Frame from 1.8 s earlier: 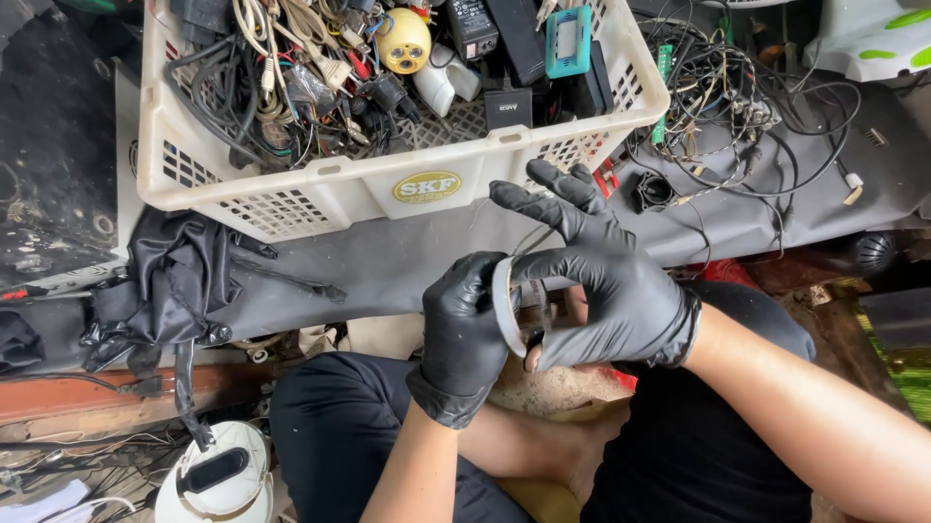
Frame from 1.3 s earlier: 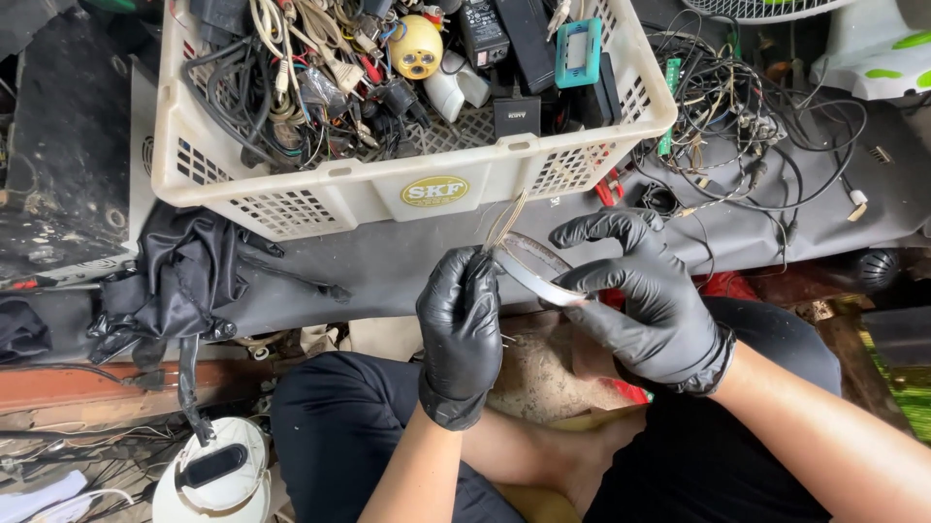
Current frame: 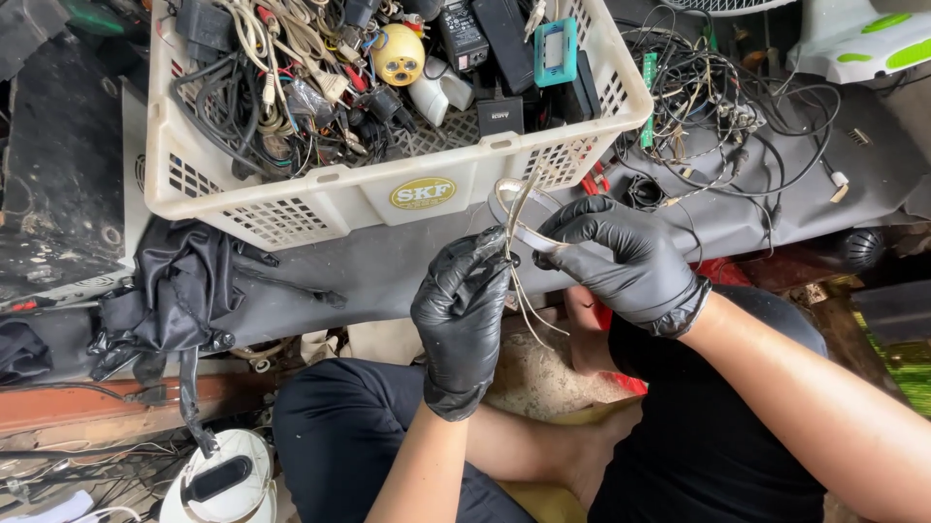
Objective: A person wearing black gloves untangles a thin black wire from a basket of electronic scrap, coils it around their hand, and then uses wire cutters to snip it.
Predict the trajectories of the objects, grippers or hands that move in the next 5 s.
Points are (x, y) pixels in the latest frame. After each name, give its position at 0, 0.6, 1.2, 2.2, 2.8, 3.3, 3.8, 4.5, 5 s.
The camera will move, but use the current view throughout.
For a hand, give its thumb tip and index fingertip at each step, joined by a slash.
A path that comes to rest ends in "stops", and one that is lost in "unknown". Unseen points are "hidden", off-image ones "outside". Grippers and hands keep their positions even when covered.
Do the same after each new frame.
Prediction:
white plastic ring: (527, 218) (529, 221) (548, 195) (421, 130) (440, 119) stops
short white wires with connector: (514, 254) (507, 283) (509, 253) (445, 185) (460, 181) stops
red-handled wire cutters: (595, 182) (595, 182) (595, 182) (595, 182) (595, 182) (595, 182) (646, 148) (590, 161) (560, 177)
left hand: (520, 261)/(496, 236) (493, 243)/(483, 236) (504, 267)/(502, 243) (462, 198)/(453, 188) (460, 201)/(454, 186) (457, 201)/(449, 195) (458, 200)/(447, 191) (460, 204)/(458, 188) (460, 204)/(458, 191)
right hand: (558, 247)/(568, 253) (527, 269)/(525, 260) (554, 234)/(543, 218) (443, 94)/(412, 89) outside (591, 169)/(598, 154) (634, 124)/(625, 131) (603, 190)/(607, 144) (589, 197)/(597, 168)

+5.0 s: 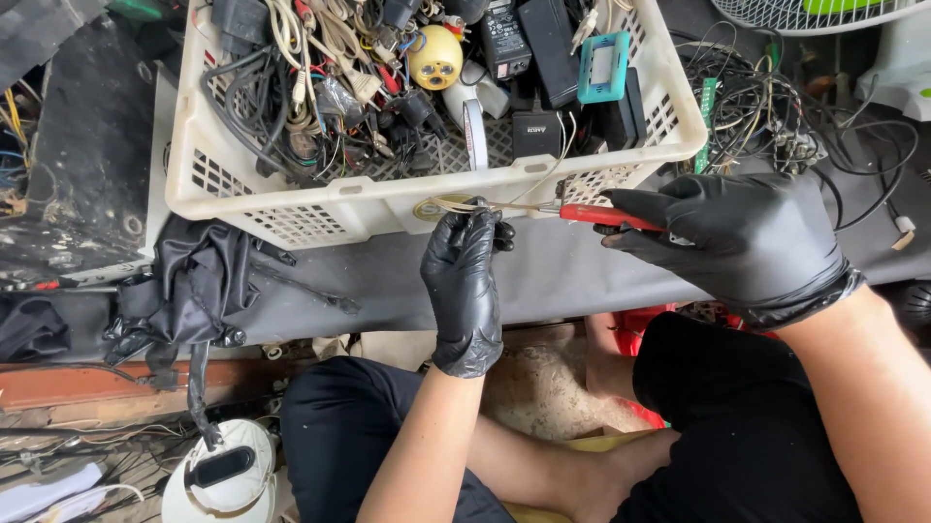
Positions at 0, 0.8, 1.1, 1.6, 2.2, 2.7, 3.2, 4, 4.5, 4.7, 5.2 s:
short white wires with connector: (484, 205) (513, 219) (543, 237) (570, 256) (546, 254) (549, 242) (540, 245) (541, 234) (501, 243) (506, 240) (495, 252)
red-handled wire cutters: (596, 215) (647, 169) (751, 52) (656, 185) stops
left hand: (486, 224)/(485, 211) (506, 239)/(503, 221) (531, 255)/(526, 233) (564, 264)/(557, 256) (552, 262)/(545, 257) (576, 261)/(565, 265) (531, 265)/(524, 256) (565, 266)/(558, 232) (541, 245)/(533, 227) (537, 250)/(517, 227) (527, 252)/(508, 222)
right hand: (627, 236)/(640, 205) (664, 206)/(662, 156) (752, 83)/(744, 91) (814, 78)/(776, 63) (591, 269)/(582, 282) (574, 268)/(571, 271) (582, 268)/(583, 281) (587, 246)/(594, 270) (565, 253)/(566, 256) (562, 255)/(561, 256) (557, 264)/(573, 288)

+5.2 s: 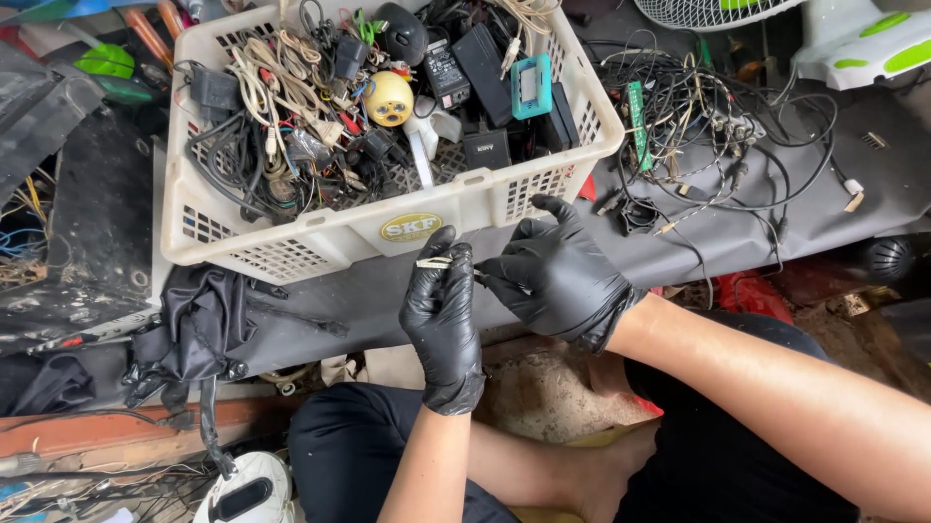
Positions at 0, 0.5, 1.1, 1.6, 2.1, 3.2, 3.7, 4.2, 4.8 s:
short white wires with connector: (441, 263) (474, 57) outside hidden hidden (635, 36) hidden hidden hidden
thin black wire with plug: hidden hidden hidden hidden hidden hidden hidden (666, 50) (648, 15)
left hand: (472, 260)/(452, 236) (465, 269)/(453, 237) (483, 284)/(462, 247) (479, 273)/(458, 237) (482, 273)/(473, 243) (589, 271)/(591, 236) (628, 206)/(621, 148) (668, 58)/(644, 29) (618, 50)/(634, 34)
right hand: (492, 266)/(510, 285) (496, 109)/(494, 86) (358, 20)/(358, 10) outside (702, 52)/(699, 50) (676, 42)/(679, 29) (635, 43)/outside (674, 67)/(675, 41) (664, 30)/(659, 8)

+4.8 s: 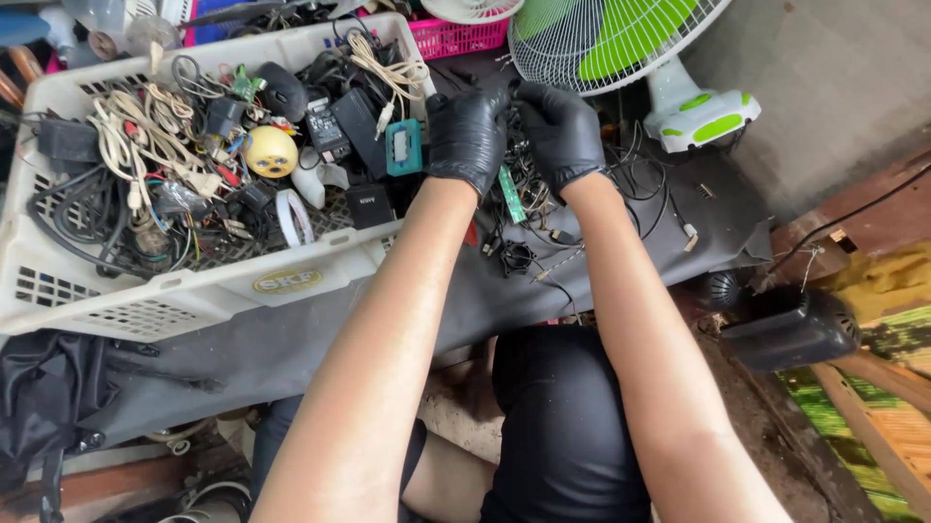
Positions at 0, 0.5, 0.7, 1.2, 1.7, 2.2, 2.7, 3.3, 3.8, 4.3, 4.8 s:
thin black wire with plug: (512, 96) (520, 71) (514, 47) (521, 72) (537, 97) (549, 123) (575, 117) (548, 115) (556, 102) (581, 118) (531, 262)
left hand: (490, 123)/(503, 110) (539, 108)/(509, 106) (513, 120)/(505, 100) (532, 142)/(502, 77) (503, 106)/(503, 86) (528, 126)/(525, 116) (533, 139)/(534, 113) (519, 134)/(525, 125) (524, 113)/(524, 98) (538, 123)/(547, 114) (533, 305)/(536, 294)
right hand: (525, 110)/(520, 92) (562, 50)/(546, 48) outside outside (589, 121)/(591, 104) (560, 157)/(576, 118) (651, 107)/(647, 97) (587, 119)/(586, 109) (609, 125)/(605, 113) (624, 135)/(622, 122) (561, 207)/(562, 219)

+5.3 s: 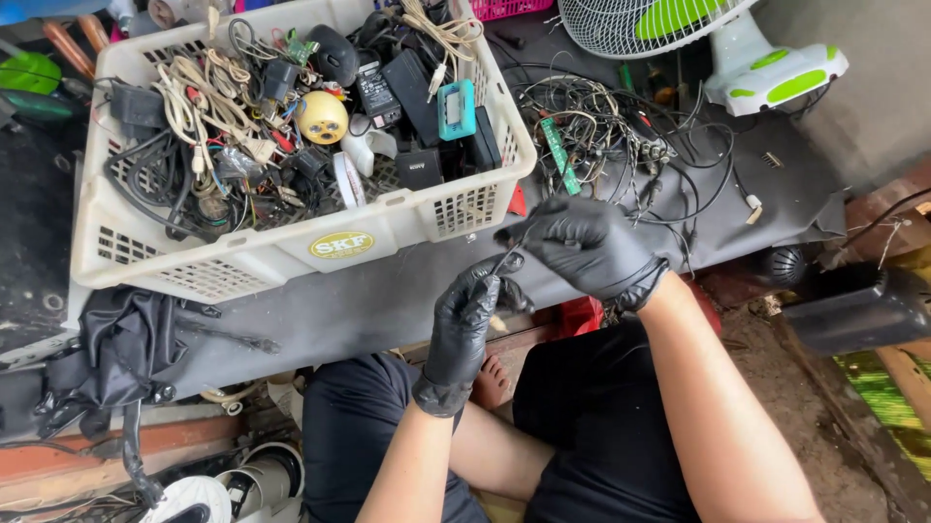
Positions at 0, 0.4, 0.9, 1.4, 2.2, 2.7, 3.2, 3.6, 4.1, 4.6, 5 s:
thin black wire with plug: (508, 257) (502, 234) (543, 224) (472, 225) (473, 239) (415, 237) (440, 241) (461, 241) (457, 241) (499, 255) (500, 214)
tangle of wires with green circuit board: (589, 131) (589, 131) (589, 131) (589, 131) (580, 149) (587, 135) (581, 133) (599, 135) (602, 143) (600, 137) (601, 134)
left hand: (509, 272)/(516, 270) (411, 297)/(410, 313) (452, 284)/(460, 238) (511, 281)/(495, 261) (474, 283)/(475, 301) (390, 314)/(396, 300) (441, 310)/(443, 309) (495, 286)/(488, 292) (486, 268)/(480, 247) (546, 296)/(547, 276) (571, 164)/(545, 145)
right hand: (524, 235)/(523, 247) (647, 140)/(646, 123) (653, 136)/(667, 104) (507, 256)/(458, 214) (571, 150)/(571, 134) (632, 87)/(629, 103) (628, 122)/(636, 95) (532, 182)/(546, 175) (553, 150)/(546, 149) (570, 149)/(567, 175) (597, 124)/(590, 126)

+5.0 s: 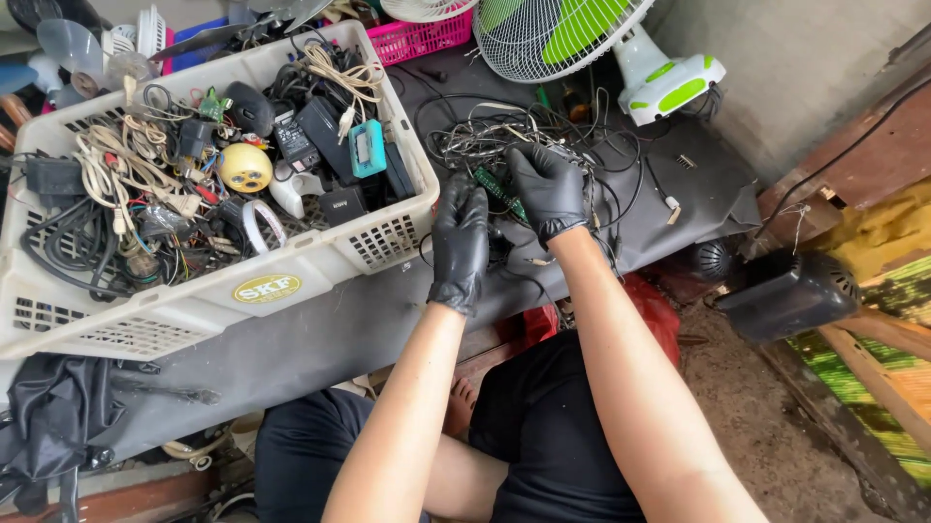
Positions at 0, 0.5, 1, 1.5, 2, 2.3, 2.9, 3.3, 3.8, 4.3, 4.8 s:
thin black wire with plug: (429, 250) (427, 255) (412, 276) (449, 261) (413, 276) (386, 286) (367, 298) (345, 309) stops
tangle of wires with green circuit board: (516, 163) (515, 164) (510, 174) (508, 170) (508, 174) (507, 178) (502, 180) (503, 173) (485, 183) (479, 183) (500, 180)
left hand: (484, 195)/(464, 180) (481, 191)/(476, 178) (482, 220)/(480, 211) (436, 282)/(449, 246) (392, 309)/(392, 297) (358, 327)/(356, 309) (378, 305)/(373, 288) (476, 253)/(468, 213) (456, 249)/(457, 228) (449, 253)/(449, 231) (468, 242)/(465, 231)
right hand: (511, 154)/(506, 157) (485, 167)/(488, 148) (499, 176)/(494, 173) (572, 114)/(557, 112) (585, 114)/(573, 110) (597, 112)/(588, 111) (534, 151)/(528, 161) (482, 228)/(499, 225) (496, 133)/(512, 174) (499, 134)/(506, 178) (530, 204)/(543, 204)

